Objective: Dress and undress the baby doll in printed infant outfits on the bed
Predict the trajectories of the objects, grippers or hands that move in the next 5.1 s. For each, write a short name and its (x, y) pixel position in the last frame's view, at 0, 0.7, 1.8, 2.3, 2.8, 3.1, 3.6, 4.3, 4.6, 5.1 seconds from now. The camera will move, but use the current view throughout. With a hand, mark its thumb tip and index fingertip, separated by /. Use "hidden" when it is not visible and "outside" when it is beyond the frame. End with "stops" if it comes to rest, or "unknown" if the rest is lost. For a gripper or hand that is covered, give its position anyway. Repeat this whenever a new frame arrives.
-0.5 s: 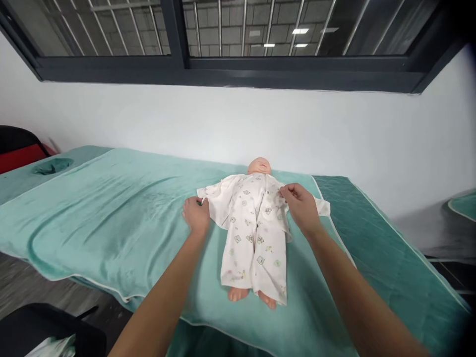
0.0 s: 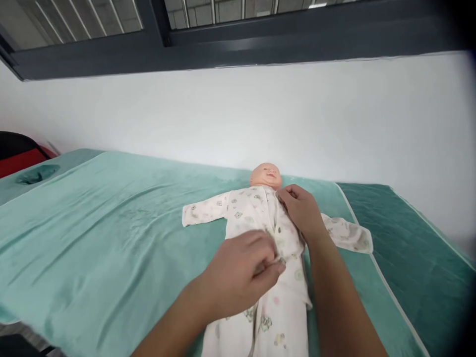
white printed baby shirt: (262, 226) (263, 238) (264, 239) (264, 237) (263, 238) stops
left hand: (277, 255)/(263, 269) (260, 186)/(262, 189) (262, 190)/(264, 187) (262, 190)/(264, 189) (264, 187)/(265, 189) (266, 188)/(268, 191) (265, 193)/(266, 189) (266, 188)/(264, 189) (265, 193)/(267, 187) (257, 197)/(268, 194)
right hand: (278, 191)/(282, 202) (275, 193)/(271, 194) (275, 196)/(274, 195) (274, 189)/(271, 189) (273, 189)/(271, 189) (272, 188)/(269, 188) (271, 191)/(271, 189) (269, 194)/(267, 190) (273, 193)/(268, 191) (281, 205)/(271, 202)

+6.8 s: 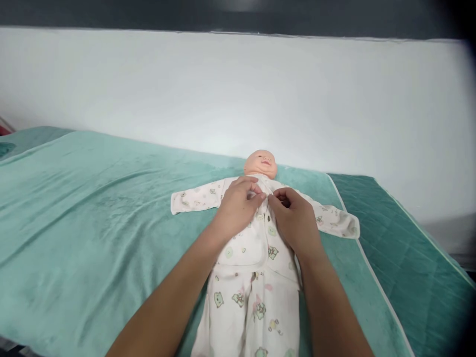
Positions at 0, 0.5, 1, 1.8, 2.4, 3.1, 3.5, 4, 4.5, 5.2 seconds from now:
left hand: (264, 194)/(263, 200) (262, 191)/(264, 196) (263, 189)/(263, 201) (259, 197)/(261, 187) (256, 201)/(262, 190) (259, 196)/(266, 192) (259, 195)/(265, 191) (263, 202)/(270, 193) (261, 201)/(266, 195) (259, 195)/(266, 191)
right hand: (270, 196)/(271, 201) (270, 195)/(269, 195) (263, 201)/(266, 194) (266, 204)/(263, 196) (265, 195)/(267, 199) (269, 193)/(270, 195) (270, 193)/(268, 197) (276, 189)/(270, 197) (279, 188)/(272, 198) (276, 193)/(270, 204)

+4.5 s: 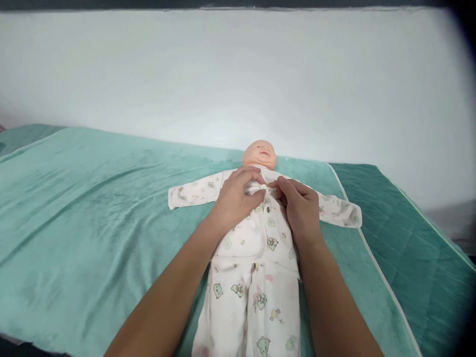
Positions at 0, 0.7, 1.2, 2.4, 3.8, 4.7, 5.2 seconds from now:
left hand: (260, 192)/(266, 187) (257, 186)/(265, 182) (259, 214)/(260, 215) (269, 208)/(262, 210) (266, 211)/(261, 208) (265, 209)/(259, 205) (259, 216)/(261, 208)
right hand: (279, 179)/(272, 189) (276, 184)/(269, 195) (263, 219)/(276, 220) (279, 202)/(282, 209) (268, 199)/(269, 217) (267, 206)/(273, 221) (265, 208)/(271, 224)

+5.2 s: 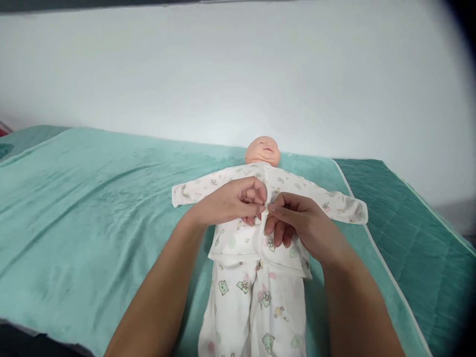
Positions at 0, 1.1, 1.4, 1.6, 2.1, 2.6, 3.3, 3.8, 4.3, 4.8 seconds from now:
white printed baby shirt: (261, 215) (261, 215) (261, 215) (262, 215) (261, 214) (262, 214) (253, 209) (257, 206) stops
left hand: (262, 212)/(264, 204) (262, 214)/(264, 207) (261, 214)/(265, 207) (261, 212)/(265, 205) (265, 212)/(265, 208) (264, 220)/(264, 209) (216, 201)/(217, 211) (178, 223)/(178, 204) (174, 203)/(182, 185) (172, 200)/(180, 183)
right hand: (268, 204)/(275, 220) (267, 203)/(272, 228) (266, 208)/(273, 225) (269, 208)/(274, 225) (270, 205)/(274, 224) (269, 208)/(276, 228) (273, 205)/(274, 188) (319, 239)/(327, 214) (348, 216)/(351, 206) (363, 219)/(356, 207)

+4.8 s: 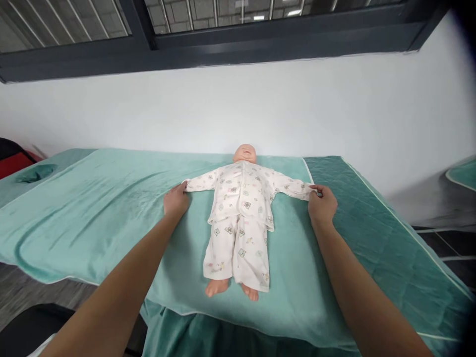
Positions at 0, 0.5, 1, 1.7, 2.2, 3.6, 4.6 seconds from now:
left hand: (182, 193)/(187, 181) (179, 190)/(183, 179) (178, 191)/(182, 179) (179, 203)/(175, 189) (207, 280)/(207, 270) (207, 297)/(204, 283) (215, 201)/(217, 195)
right hand: (314, 194)/(311, 187) (307, 190)/(309, 181) (316, 192)/(318, 181) (316, 208)/(320, 198) (264, 291)/(260, 281) (252, 273)/(245, 269) (269, 194)/(268, 194)

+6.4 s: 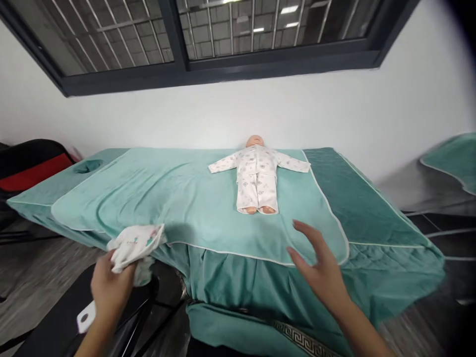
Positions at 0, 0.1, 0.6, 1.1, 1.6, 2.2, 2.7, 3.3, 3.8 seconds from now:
white printed baby shirt: (256, 161) (256, 161) (256, 161) (256, 161) (253, 150) stops
white baby garment with teal print: hidden (159, 236) (267, 188) (320, 182) (345, 221) stops
right hand: (290, 250)/(295, 227) (270, 249)/(279, 215) (264, 190)/(274, 164) (321, 180)/(325, 165) (259, 149)/(266, 138) (257, 147)/(255, 145) (257, 147)/(254, 145) (255, 147)/(251, 145) (257, 147)/(258, 143)

